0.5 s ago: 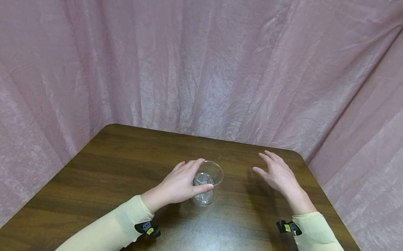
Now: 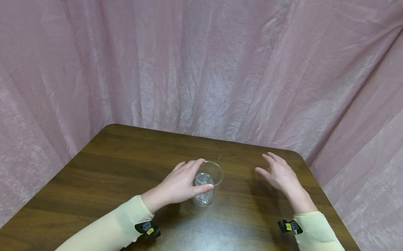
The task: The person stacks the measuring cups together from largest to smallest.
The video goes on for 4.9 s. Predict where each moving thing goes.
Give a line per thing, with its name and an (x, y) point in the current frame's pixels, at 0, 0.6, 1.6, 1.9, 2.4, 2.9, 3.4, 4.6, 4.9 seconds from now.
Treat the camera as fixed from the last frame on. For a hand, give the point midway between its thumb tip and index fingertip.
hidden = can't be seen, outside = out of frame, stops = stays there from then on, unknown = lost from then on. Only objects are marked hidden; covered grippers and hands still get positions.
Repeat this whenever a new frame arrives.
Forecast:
right hand: (257, 161) (260, 162) (266, 165) (267, 166) (268, 167) (268, 168) (269, 169) (268, 172) (262, 168)

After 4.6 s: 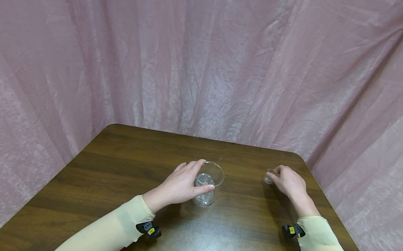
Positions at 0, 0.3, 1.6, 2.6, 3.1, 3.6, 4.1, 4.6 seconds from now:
small clear measuring cup: (271, 176) (265, 173) (259, 169) (251, 165) (248, 165) (245, 165) (241, 161) (238, 162)
right hand: (269, 173) (263, 170) (257, 165) (249, 162) (247, 161) (244, 162) (240, 158) (237, 159)

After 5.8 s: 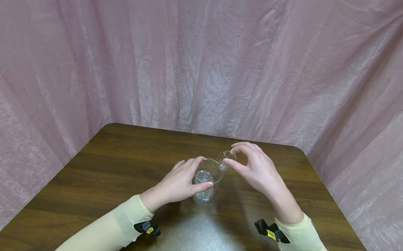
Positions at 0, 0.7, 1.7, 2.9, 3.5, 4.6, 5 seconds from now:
small clear measuring cup: (227, 160) (218, 162) (211, 169) (208, 174) (207, 175) (206, 177) (206, 178)
right hand: (225, 158) (216, 159) (208, 166) (204, 169) (203, 171) (204, 173) (203, 175)

